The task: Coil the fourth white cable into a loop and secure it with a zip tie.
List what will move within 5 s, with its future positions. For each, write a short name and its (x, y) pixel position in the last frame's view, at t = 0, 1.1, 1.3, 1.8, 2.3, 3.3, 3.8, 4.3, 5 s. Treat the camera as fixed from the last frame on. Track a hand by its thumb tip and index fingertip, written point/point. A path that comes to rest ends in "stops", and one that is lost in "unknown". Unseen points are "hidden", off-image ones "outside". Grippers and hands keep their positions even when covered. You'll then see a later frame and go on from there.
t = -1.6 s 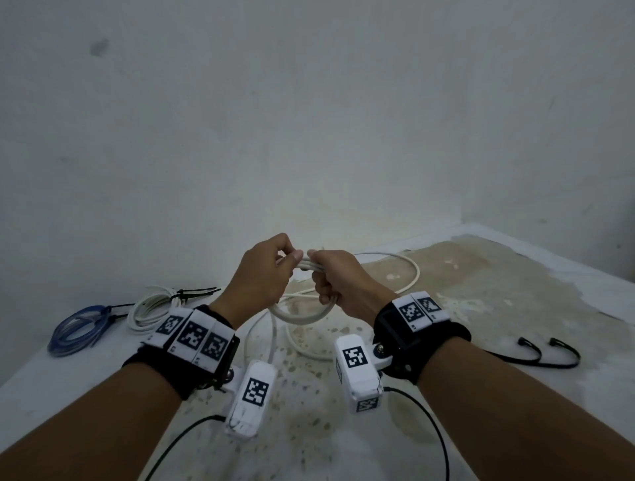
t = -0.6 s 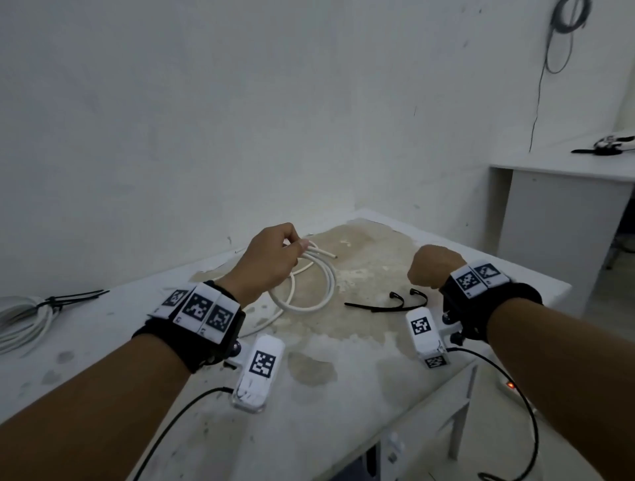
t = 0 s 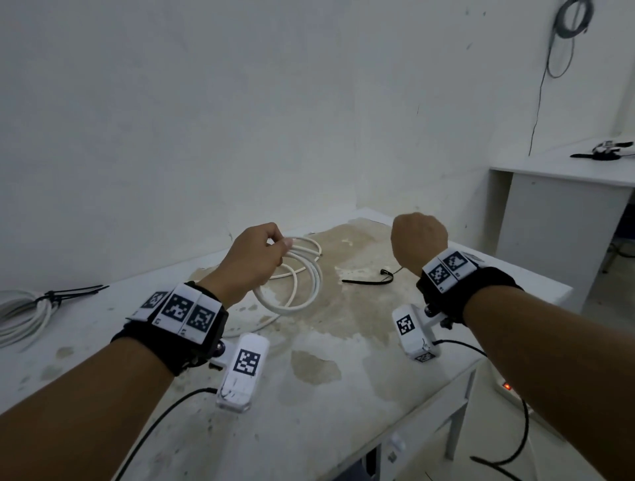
coiled white cable: (289, 282) (93, 300) (88, 304) (106, 275) (102, 268) (102, 283) (106, 286) (105, 290) (134, 279)
black zip tie: (399, 271) (77, 261) (85, 269) (82, 242) (85, 244) (80, 252) (85, 253) (95, 255) (121, 238)
left hand: (290, 235)/(283, 251) (77, 253)/(67, 272) (79, 259)/(72, 277) (86, 235)/(95, 241) (81, 232)/(91, 248) (85, 249)/(93, 264) (92, 253)/(103, 265) (102, 254)/(106, 270) (122, 241)/(131, 259)
right hand: (411, 240)/(406, 247) (93, 262)/(88, 269) (99, 268)/(88, 275) (97, 237)/(96, 242) (108, 241)/(103, 234) (92, 240)/(88, 246) (101, 236)/(100, 243) (108, 244)/(114, 247) (118, 226)/(128, 239)

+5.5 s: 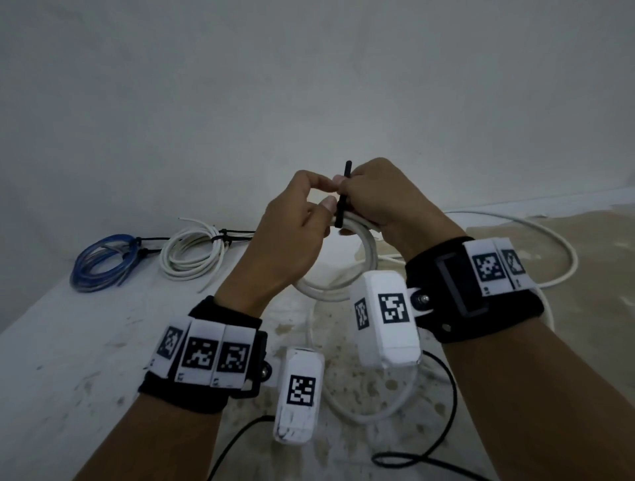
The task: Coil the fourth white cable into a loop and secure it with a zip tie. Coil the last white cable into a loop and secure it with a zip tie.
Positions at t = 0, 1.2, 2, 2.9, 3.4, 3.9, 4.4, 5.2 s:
coiled white cable: (335, 258) (328, 262) (308, 259) (98, 234) (129, 231) (173, 246) (168, 247) (182, 246)
black zip tie: (343, 195) (329, 189) (310, 189) (116, 171) (155, 202) (194, 225) (192, 229) (219, 232)
long white cable: (437, 278) (437, 278) (437, 278) (437, 278) (437, 278) (437, 278) (437, 278) (466, 284)
left hand: (330, 195)/(336, 186) (331, 205)/(332, 228) (310, 190)/(311, 211) (44, 186)/(82, 198) (67, 235)/(74, 258) (130, 288)/(128, 298) (137, 289)/(133, 297) (341, 300)/(327, 314)
right hand: (335, 178)/(342, 198) (322, 192)/(329, 206) (307, 181)/(304, 204) (147, 157)/(135, 190) (171, 209)/(167, 222) (187, 240)/(205, 242) (197, 246)/(209, 244) (467, 303)/(493, 276)

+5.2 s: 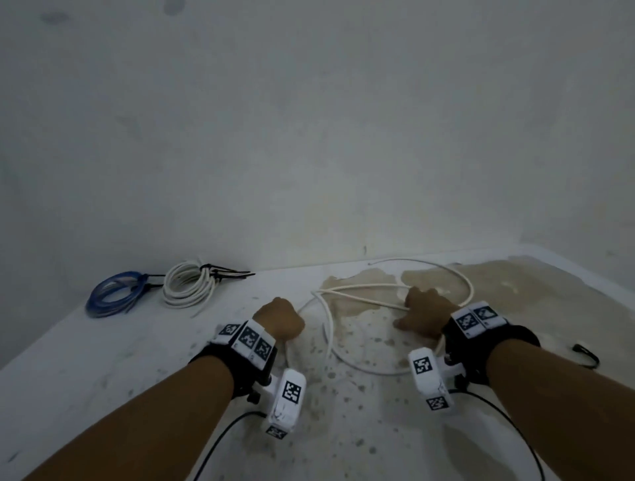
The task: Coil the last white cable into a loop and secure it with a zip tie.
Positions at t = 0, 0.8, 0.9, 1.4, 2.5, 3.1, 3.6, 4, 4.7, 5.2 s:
long white cable: (377, 303) (389, 294) (387, 294) (350, 287) (349, 272) (284, 293) (252, 291) (255, 282) (259, 280) (261, 278)
left hand: (301, 319)/(290, 329) (326, 275)/(333, 287) (327, 275)/(325, 281) (285, 274)/(293, 277) (311, 260)/(309, 258) (274, 253)/(278, 263) (249, 237)/(260, 248) (245, 233)/(262, 242) (247, 215)/(256, 245) (254, 218)/(260, 241)
right hand: (392, 322)/(413, 304) (350, 330)/(369, 331) (338, 361)/(357, 354) (375, 227)/(379, 246) (359, 193)/(344, 221) (315, 221)/(302, 233) (279, 244)/(261, 254) (279, 243)/(271, 251) (283, 232)/(274, 249) (253, 237)/(268, 257)

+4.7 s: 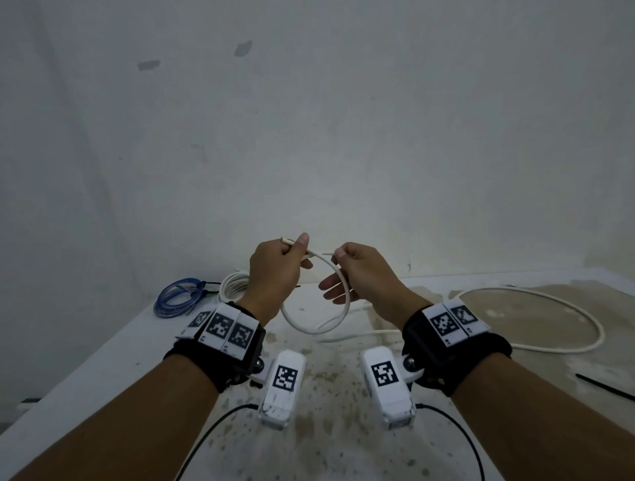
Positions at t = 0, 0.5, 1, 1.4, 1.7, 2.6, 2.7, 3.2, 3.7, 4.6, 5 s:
long white cable: (316, 293) (319, 291) (332, 255) (372, 231) (433, 229) (349, 254) (343, 257) (337, 258) (336, 258) (327, 247) (330, 253)
left hand: (305, 231)/(312, 259) (312, 235)/(316, 256) (292, 230)/(294, 254) (355, 269)/(369, 262) (396, 250)/(405, 250) (321, 223)/(334, 231) (318, 226)/(333, 230) (324, 216)/(338, 228) (342, 211)/(325, 237) (318, 189)/(323, 209) (337, 202)/(339, 218)
right hand: (337, 248)/(328, 264) (310, 252)/(322, 271) (345, 222)/(353, 235) (407, 202)/(402, 221) (472, 203)/(465, 220) (370, 240)/(380, 256) (364, 242)/(372, 258) (364, 235)/(371, 253) (359, 231)/(357, 257) (348, 227)/(338, 233) (351, 213)/(340, 237)

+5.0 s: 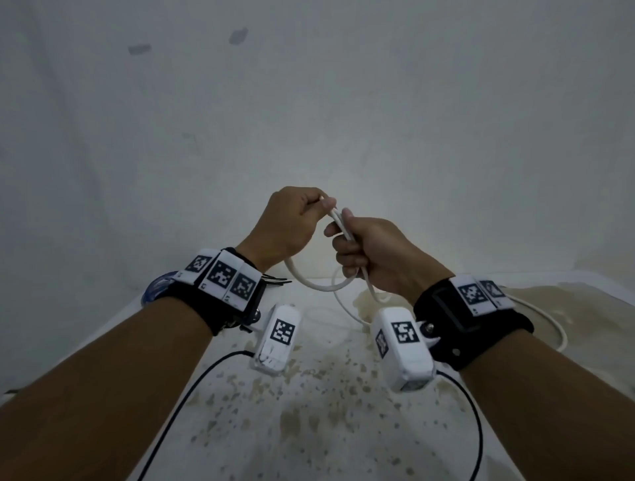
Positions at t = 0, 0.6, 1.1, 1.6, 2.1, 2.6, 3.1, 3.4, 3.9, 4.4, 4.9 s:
long white cable: (320, 249) (363, 213) (375, 248) (359, 257) (343, 269) (337, 271) (331, 278) (332, 280) (334, 282) (335, 296) (319, 252)
left hand: (329, 197)/(331, 213) (367, 260)/(389, 267) (343, 227)/(350, 248) (330, 232)/(326, 251) (332, 222)/(336, 239) (329, 231)/(337, 236) (327, 240)/(334, 249) (346, 236)/(342, 259) (332, 243)/(334, 257) (354, 252)/(348, 266) (317, 201)/(318, 211)
right hand: (344, 208)/(331, 233) (409, 192)/(394, 210) (420, 216)/(414, 238) (401, 230)/(396, 251) (379, 240)/(376, 263) (367, 242)/(371, 267) (352, 251)/(362, 274) (352, 251)/(363, 275) (332, 242)/(331, 220) (403, 246)/(419, 240) (354, 239)/(346, 252)

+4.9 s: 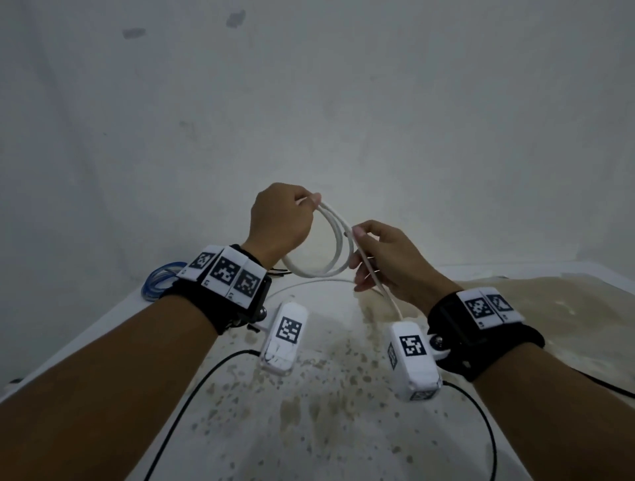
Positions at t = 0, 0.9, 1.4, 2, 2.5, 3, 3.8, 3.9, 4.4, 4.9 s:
long white cable: (319, 241) (340, 226) (378, 204) (378, 227) (366, 229) (351, 238) (337, 258) (336, 261) (333, 266) (331, 257)
left hand: (317, 189)/(319, 200) (344, 202)/(319, 197) (350, 263)/(364, 263) (339, 214)/(345, 231) (327, 209)/(338, 215) (324, 200)/(334, 219) (325, 212)/(333, 219) (330, 214)/(343, 221) (352, 224)/(361, 230) (345, 207)/(349, 218)
right hand: (355, 228)/(347, 241) (372, 191)/(365, 216) (424, 183)/(404, 202) (425, 202)/(409, 224) (407, 201)/(394, 224) (387, 212)/(380, 235) (364, 228)/(362, 252) (363, 230)/(362, 254) (357, 230)/(360, 259) (365, 199)/(361, 207)

